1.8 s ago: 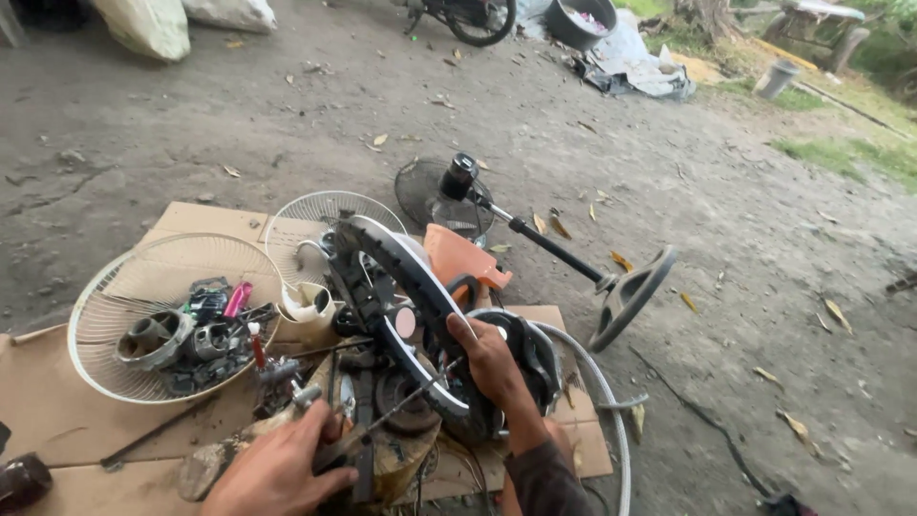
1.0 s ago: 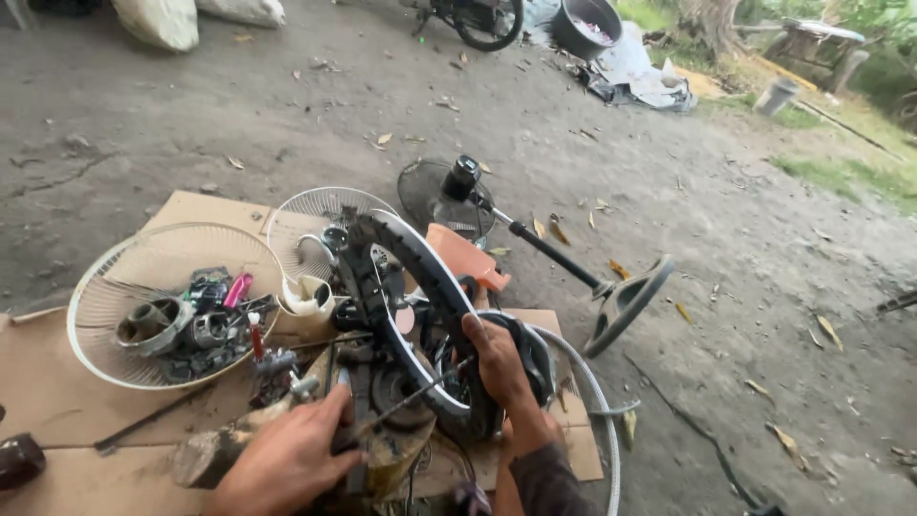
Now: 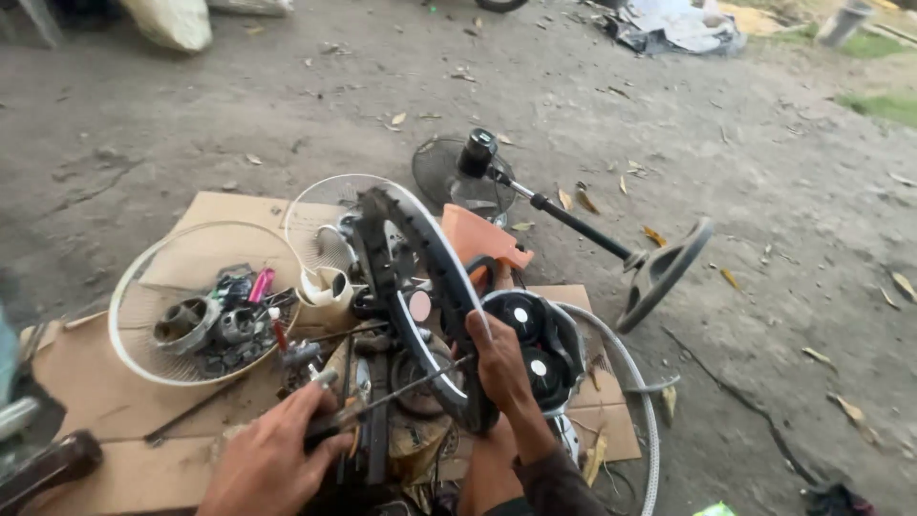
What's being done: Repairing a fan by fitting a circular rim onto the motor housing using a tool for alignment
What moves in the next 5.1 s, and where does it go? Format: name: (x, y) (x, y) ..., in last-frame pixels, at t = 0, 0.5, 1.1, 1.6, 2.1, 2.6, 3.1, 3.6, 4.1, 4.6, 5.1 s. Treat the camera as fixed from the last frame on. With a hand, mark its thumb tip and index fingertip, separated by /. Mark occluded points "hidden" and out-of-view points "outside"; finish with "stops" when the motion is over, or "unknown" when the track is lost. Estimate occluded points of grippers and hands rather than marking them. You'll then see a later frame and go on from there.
black circular rim with white trim: (427, 308) (410, 298) (424, 315) (432, 318) (435, 317) (436, 320) (437, 327) (436, 330) (425, 333) stops
long screwdriver with dark handle: (375, 401) (379, 403) (386, 399) (367, 357) (377, 354) (373, 362) (371, 379) (378, 376) (364, 372) (368, 368) (375, 361)
left hand: (342, 445)/(324, 415) (341, 426)/(332, 405) (370, 445)/(349, 409) (335, 388)/(325, 372) (351, 376)/(338, 373) (342, 388)/(333, 377) (347, 405)/(334, 393) (347, 400)/(339, 393) (342, 388)/(339, 374) (361, 385)/(343, 371) (373, 377)/(352, 369)
right hand: (475, 317)/(457, 343) (492, 311)/(453, 344) (482, 302)/(458, 331) (450, 270)/(439, 305) (464, 268)/(454, 307) (461, 282)/(448, 316) (455, 284)/(443, 320) (466, 282)/(441, 316) (448, 287)/(421, 303) (446, 285)/(421, 316) (443, 287)/(420, 312)

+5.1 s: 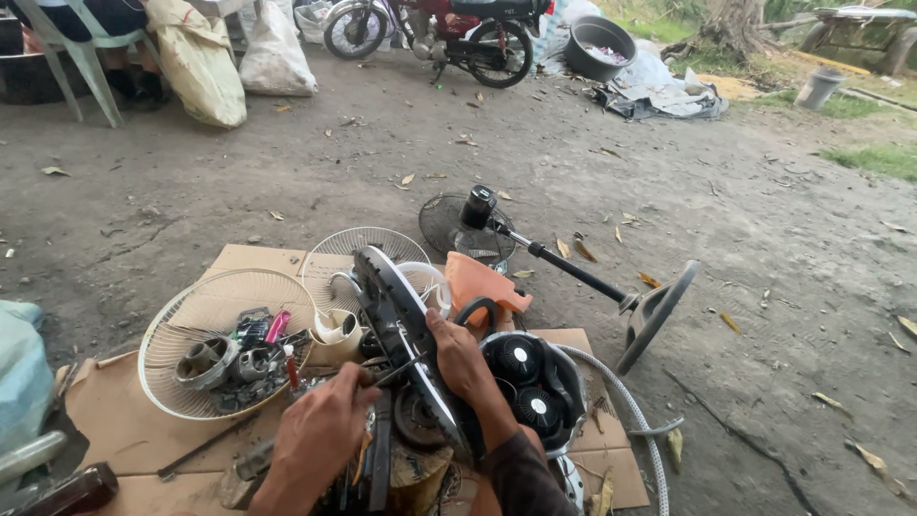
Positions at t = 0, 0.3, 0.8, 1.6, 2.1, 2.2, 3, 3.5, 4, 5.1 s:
long screwdriver with dark handle: (378, 381) (385, 383) (381, 383) (341, 469) (430, 339) (424, 333) (421, 339) (427, 348) (430, 358) (435, 392)
left hand: (376, 395)/(358, 389) (373, 389)/(367, 396) (363, 395)/(366, 395) (362, 500)/(344, 477) (412, 375)/(418, 335) (419, 371)/(415, 331) (462, 363)/(452, 370) (478, 377)/(456, 369) (477, 394)/(461, 372) (460, 444)/(449, 399)
right hand: (435, 312)/(418, 338) (437, 312)/(420, 337) (455, 305)/(434, 334) (419, 345)/(437, 331) (480, 297)/(440, 321) (477, 296)/(436, 320) (445, 324)/(444, 364) (456, 338)/(464, 370) (465, 346)/(459, 376) (458, 374)/(441, 365)

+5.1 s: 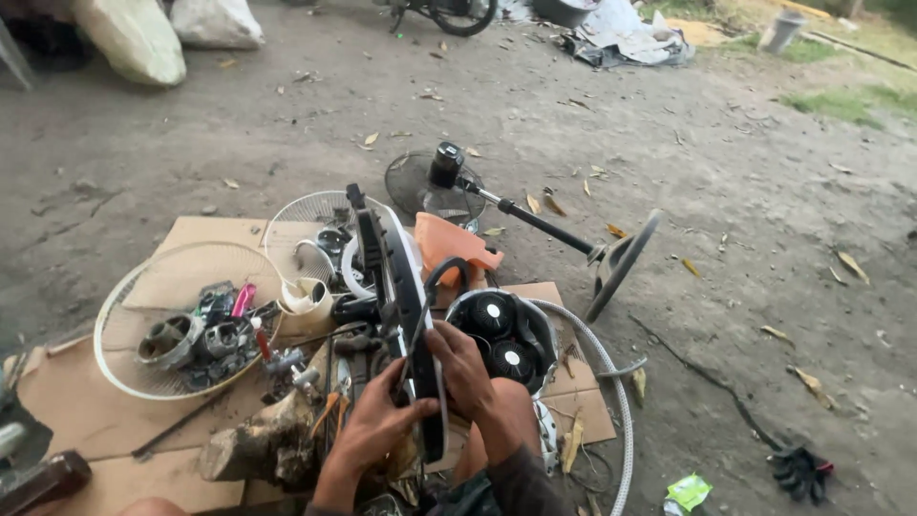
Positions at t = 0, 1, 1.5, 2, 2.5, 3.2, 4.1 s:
black circular rim with white trim: (403, 318) (418, 334) (392, 291) (400, 315) (394, 323) (411, 339) (395, 317)
long screwdriver with dark handle: (410, 354) (411, 398) (372, 335) (410, 365) (398, 382) (400, 427) (383, 389)
left hand: (437, 402)/(425, 360) (456, 455)/(439, 412) (423, 402)/(384, 346) (431, 431)/(414, 383) (424, 451)/(407, 401) (425, 499)/(405, 430) (398, 436)/(396, 391)
right hand: (432, 335)/(414, 327) (451, 326)/(421, 329) (410, 366)/(397, 339) (421, 413)/(402, 371) (421, 431)/(398, 388) (436, 331)/(417, 335) (401, 389)/(388, 337)

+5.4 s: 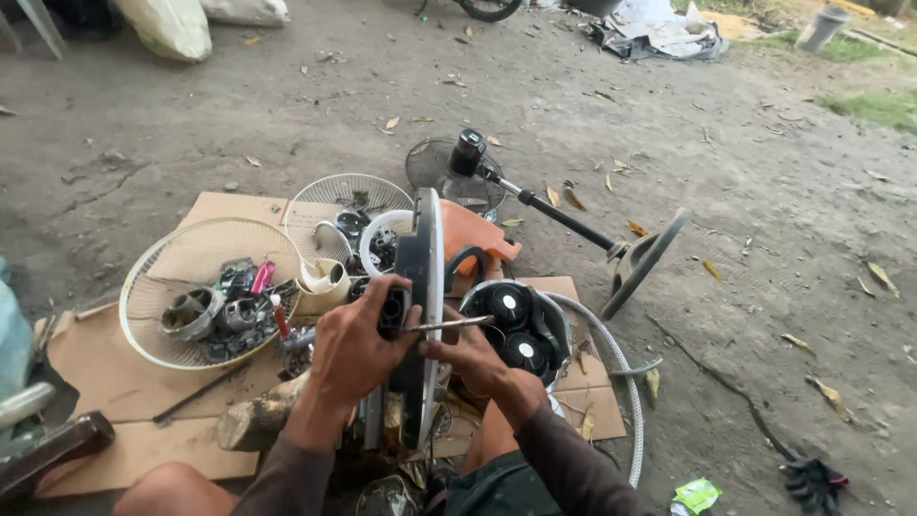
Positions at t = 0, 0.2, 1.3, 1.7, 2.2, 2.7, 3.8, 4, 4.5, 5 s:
black circular rim with white trim: (420, 315) (418, 309) (440, 284) (430, 294) (405, 273) (427, 288) (408, 289) (410, 284) (412, 281) (398, 309)
long screwdriver with dark handle: (423, 328) (415, 328) (435, 448) (337, 397) (331, 427) (333, 404) (329, 285) (249, 246) (323, 266) (349, 299)
left hand: (422, 312)/(411, 282) (414, 315)/(403, 284) (426, 445)/(408, 379) (353, 446)/(338, 424) (339, 466)/(319, 443) (342, 451)/(321, 430) (336, 283)/(318, 275) (286, 263)/(274, 240) (342, 296)/(325, 294) (387, 349)/(375, 333)
right hand: (414, 349)/(415, 304) (417, 348)/(416, 303) (463, 278)/(449, 248) (419, 331)/(429, 303) (442, 289)/(450, 255) (443, 271)/(460, 225) (396, 278)/(403, 222) (406, 275)/(408, 223) (406, 236)/(425, 242) (422, 230)/(443, 256)

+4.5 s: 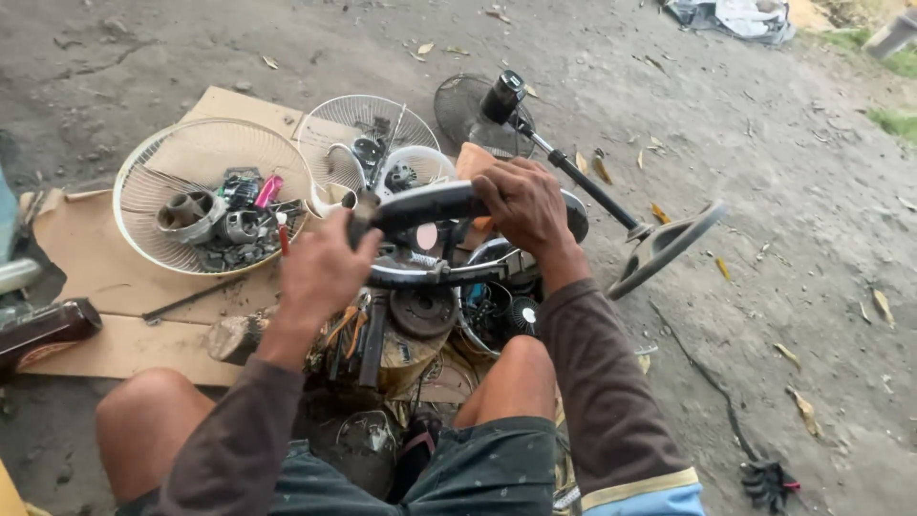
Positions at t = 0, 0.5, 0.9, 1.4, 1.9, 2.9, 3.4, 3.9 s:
black circular rim with white trim: (466, 232) (447, 260) (449, 270) (456, 251) (475, 250) (482, 264) (466, 255) (478, 246)
long screwdriver with dark handle: (370, 198) (396, 239) (404, 248) (408, 255) (432, 264) (359, 305) (357, 301) (392, 272)
left hand: (386, 235)/(366, 228) (430, 299)/(417, 281) (433, 299)/(418, 292) (435, 306)/(421, 290) (446, 311)/(430, 297) (401, 343)/(391, 329) (374, 342)/(385, 328) (417, 313)/(394, 289)
right hand: (470, 182)/(485, 193) (489, 179)/(503, 212) (518, 201)/(492, 190) (420, 331)/(433, 293) (429, 339)/(447, 307) (409, 354)/(426, 315) (394, 349)/(415, 317) (381, 332)/(395, 320)

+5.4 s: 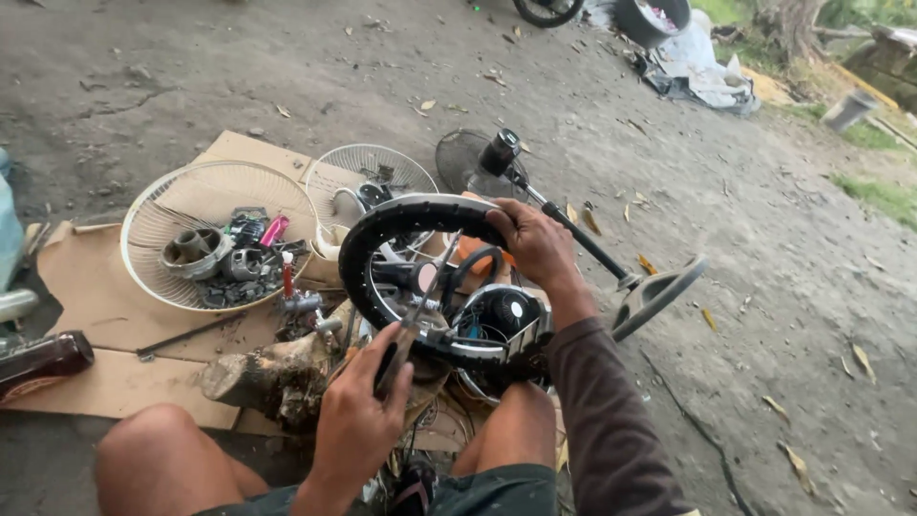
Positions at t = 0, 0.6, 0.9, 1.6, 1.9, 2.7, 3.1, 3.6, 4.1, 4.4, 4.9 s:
black circular rim with white trim: (447, 280) (458, 284) (459, 280) (467, 288) (464, 285) (453, 282) (451, 284) (452, 282) (451, 282) (449, 277) (454, 286)
long screwdriver with dark handle: (411, 322) (406, 282) (394, 274) (426, 280) (426, 277) (401, 307) (409, 317) (417, 282) (433, 227) (432, 225) (412, 297)
left hand: (406, 374)/(395, 326) (390, 334)/(390, 285) (367, 328)/(395, 281) (405, 325)/(428, 288) (414, 323)/(422, 280) (385, 362)/(380, 310) (405, 365)/(395, 315) (415, 345)/(397, 295) (436, 271)/(420, 217) (433, 276)/(423, 226) (408, 342)/(398, 300)
right hand: (492, 214)/(496, 205) (464, 214)/(475, 200) (459, 218)/(469, 219) (458, 245)/(472, 201) (458, 244)/(470, 205) (449, 231)/(488, 232) (467, 224)/(499, 224) (465, 228)/(492, 209) (457, 247)/(487, 198) (462, 252)/(490, 189) (438, 231)/(482, 230)

